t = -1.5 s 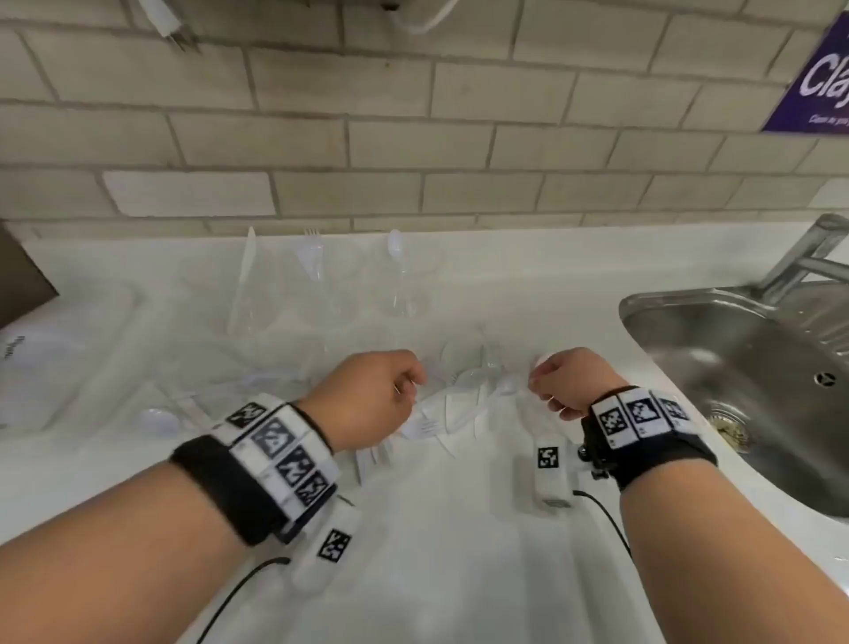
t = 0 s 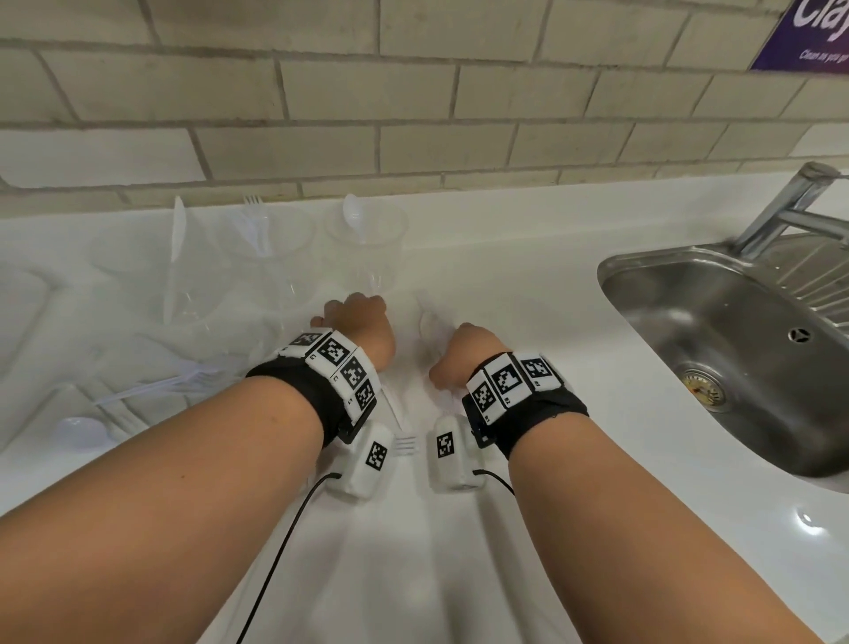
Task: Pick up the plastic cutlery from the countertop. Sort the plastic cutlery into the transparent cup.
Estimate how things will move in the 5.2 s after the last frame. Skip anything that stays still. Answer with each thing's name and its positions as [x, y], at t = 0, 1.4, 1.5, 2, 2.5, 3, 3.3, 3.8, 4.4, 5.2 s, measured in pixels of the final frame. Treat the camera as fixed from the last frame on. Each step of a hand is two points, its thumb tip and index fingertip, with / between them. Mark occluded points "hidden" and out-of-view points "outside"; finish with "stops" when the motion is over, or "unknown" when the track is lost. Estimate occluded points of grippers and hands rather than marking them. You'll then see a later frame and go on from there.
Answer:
bunch of white plastic cutlery: [435, 339] [464, 295] [455, 289] [357, 257] [190, 282] [143, 361] [113, 344] [119, 389] [144, 395] [111, 396]
left hand: [373, 335]/[380, 310] [394, 295]/[407, 288] [410, 297]/[417, 272] [279, 292]/[322, 307] [195, 296]/[281, 320] [254, 314]/[278, 323] [233, 312]/[257, 341] [232, 356]/[235, 372] [249, 372]/[261, 389] [217, 359]/[221, 379]
right hand: [447, 374]/[460, 357] [445, 319]/[454, 304] [427, 300]/[438, 288] [344, 231]/[347, 227] [192, 300]/[203, 308] [189, 426]/[189, 416] [191, 428]/[199, 430] [208, 265]/[183, 255] [208, 263]/[211, 272] [122, 318]/[146, 304]

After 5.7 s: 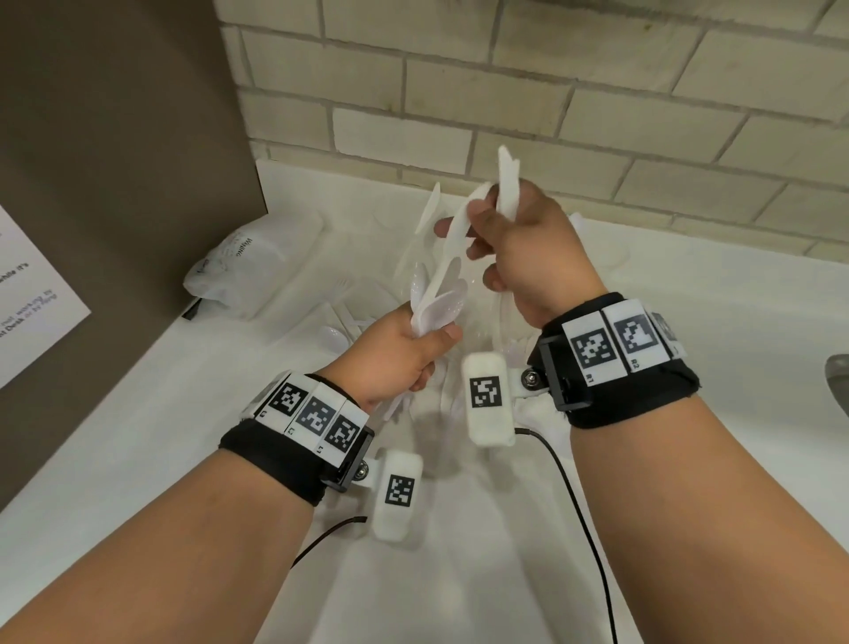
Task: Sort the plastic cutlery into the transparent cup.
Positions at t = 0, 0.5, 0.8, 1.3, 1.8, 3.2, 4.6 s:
bunch of white plastic cutlery: [424, 319] [357, 292] [328, 279] [340, 285] [393, 319] [410, 307] [434, 298]
white plastic knives: [488, 206] [483, 100] [436, 115] [408, 221] stops
left hand: [458, 324]/[450, 330] [382, 284]/[379, 314] [353, 273]/[349, 302] [368, 275]/[377, 298] [422, 317]/[451, 324] [441, 319]/[437, 337] [455, 296]/[468, 302]
right hand: [475, 198]/[478, 206] [481, 82]/[478, 65] [424, 118]/[414, 100] [423, 147]/[427, 122] [425, 220]/[410, 233] [455, 234]/[446, 220] [484, 173]/[474, 198]

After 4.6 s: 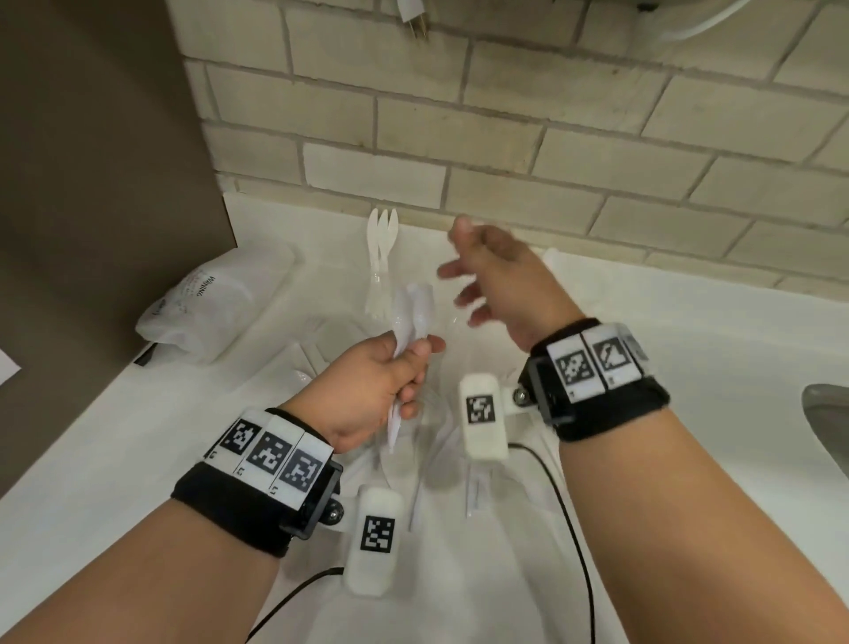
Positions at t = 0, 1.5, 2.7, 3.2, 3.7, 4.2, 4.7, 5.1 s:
bunch of white plastic cutlery: [405, 345] [601, 267] hidden hidden hidden hidden hidden hidden
bunch of mixed plastic cutlery: hidden [490, 438] [486, 422] [475, 431] [481, 434] [492, 440] [490, 458] [489, 438]
left hand: [426, 343]/[441, 347] [475, 475]/[472, 416] [484, 381]/[470, 403] [461, 409]/[443, 409] [470, 444]/[456, 388] [482, 447]/[471, 410] [465, 420]/[477, 423] [435, 402]/[447, 381]
right hand: [453, 218]/[445, 240] [609, 271]/[596, 244] [573, 376]/[571, 381] [561, 415]/[562, 421] [565, 400]/[566, 395] [499, 417]/[538, 427] [489, 431]/[506, 405] [503, 430]/[514, 399]

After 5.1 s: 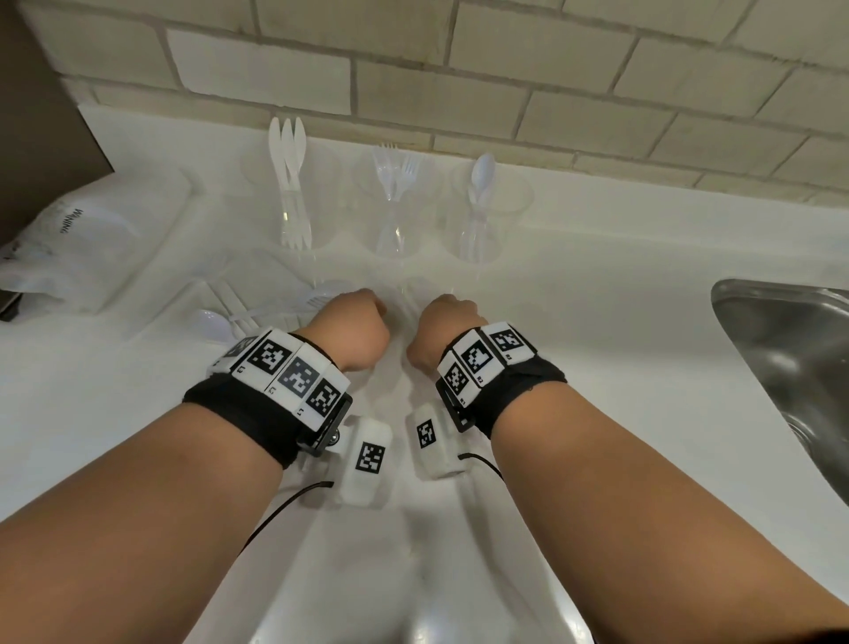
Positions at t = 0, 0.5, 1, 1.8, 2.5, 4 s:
bunch of mixed plastic cutlery: [421, 358] [418, 334] [414, 311] [500, 215] [443, 235] [253, 239]
left hand: [361, 328]/[375, 306] [375, 329]/[391, 293] [376, 359]/[382, 355] [413, 332]/[436, 358] [375, 271]/[441, 293] [301, 224]/[299, 241]
right hand: [434, 349]/[446, 318] [434, 345]/[442, 337] [440, 339]/[443, 338] [465, 236]/[474, 219] [394, 275]/[404, 253] [302, 248]/[325, 237]

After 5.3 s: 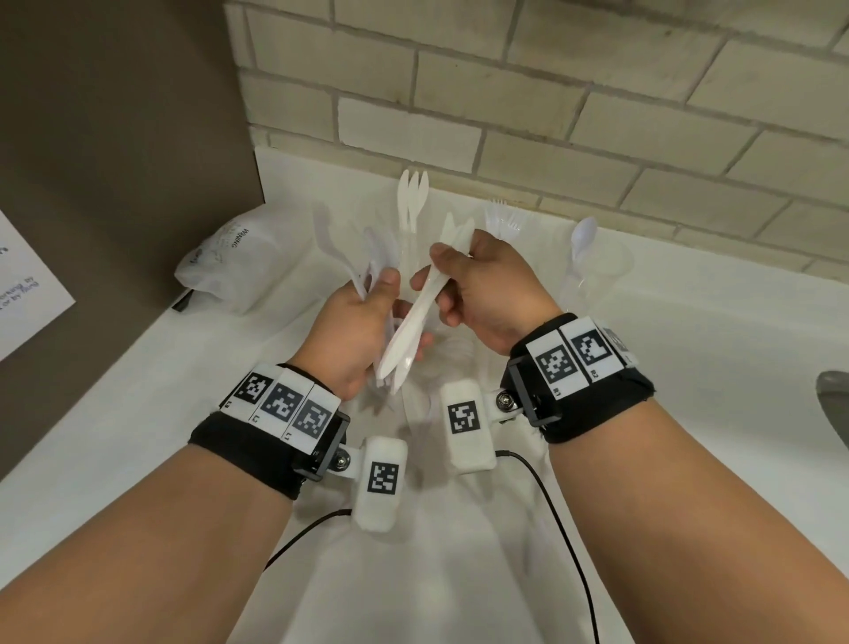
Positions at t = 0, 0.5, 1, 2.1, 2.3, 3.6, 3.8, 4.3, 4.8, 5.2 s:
bunch of mixed plastic cutlery: [371, 292] [339, 285] [352, 288] [449, 316] [453, 315] [440, 318] [415, 308] [398, 293] [413, 294] [489, 295]
bunch of white plastic knives: [424, 303] [465, 130] [414, 221] stops
bunch of plastic forks: hidden hidden hidden [498, 262] [513, 247] [550, 250] [585, 246] [528, 172] [500, 243] [500, 243]
left hand: [392, 266]/[418, 294] [362, 261]/[355, 288] [378, 276]/[366, 298] [489, 324]/[470, 325] [490, 326]/[483, 333] [471, 290]/[463, 326] [423, 269]/[445, 314] [400, 263]/[429, 291] [428, 279]/[440, 295] [504, 301]/[503, 320]
right hand: [437, 245]/[438, 256] [462, 113]/[467, 113] [417, 162]/[450, 154] [468, 266]/[473, 271] [494, 246]/[495, 256] [537, 219]/[534, 224] [584, 223]/[602, 212] [523, 149]/[540, 130] [518, 162]/[528, 153] [501, 259]/[491, 255]

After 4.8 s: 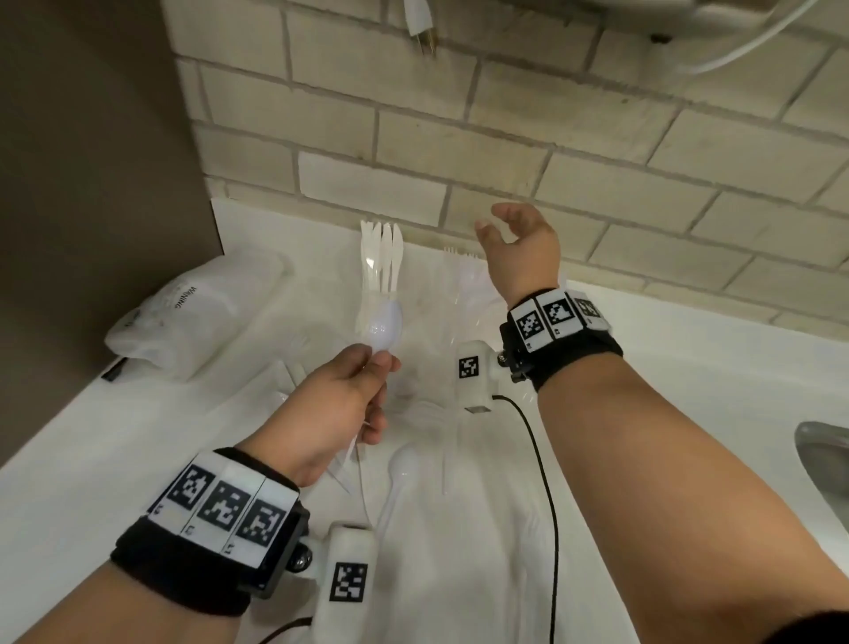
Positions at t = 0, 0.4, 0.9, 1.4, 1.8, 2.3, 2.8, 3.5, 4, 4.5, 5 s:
bunch of mixed plastic cutlery: [371, 361] [453, 362] [603, 245] [552, 292] [557, 318] stops
white plastic spoon: hidden hidden [373, 395] [373, 395] [379, 390] [387, 385] [395, 379] [401, 379] [421, 377] [280, 327] [255, 385]
white plastic spoon: [395, 489] [395, 489] [395, 489] [395, 489] [395, 489] [395, 489] [395, 489] [395, 489] [395, 489] [383, 512] [382, 418]
clear plastic fork: [527, 635] [527, 635] [527, 635] [451, 467] [424, 482] [431, 463] [439, 461] [477, 358] [449, 390] [415, 427] hidden
left hand: [385, 349]/[399, 364] [467, 376]/[468, 394] [533, 571]/[564, 557] [471, 512]/[453, 496] [355, 405]/[363, 382] [353, 388]/[364, 370] [359, 389]/[366, 382] [356, 391]/[367, 359] [385, 401]/[391, 376] [262, 377]/[245, 371] [258, 449]/[223, 453]
right hand: [482, 220]/[493, 211] [462, 330]/[451, 326] [625, 248]/[604, 232] [550, 290]/[552, 263] [443, 411]/[465, 440] [426, 450]/[442, 445] [445, 421]/[453, 413] [472, 373]/[483, 353] [456, 382]/[461, 378] [380, 472]/[419, 467] [374, 410]/[393, 409]

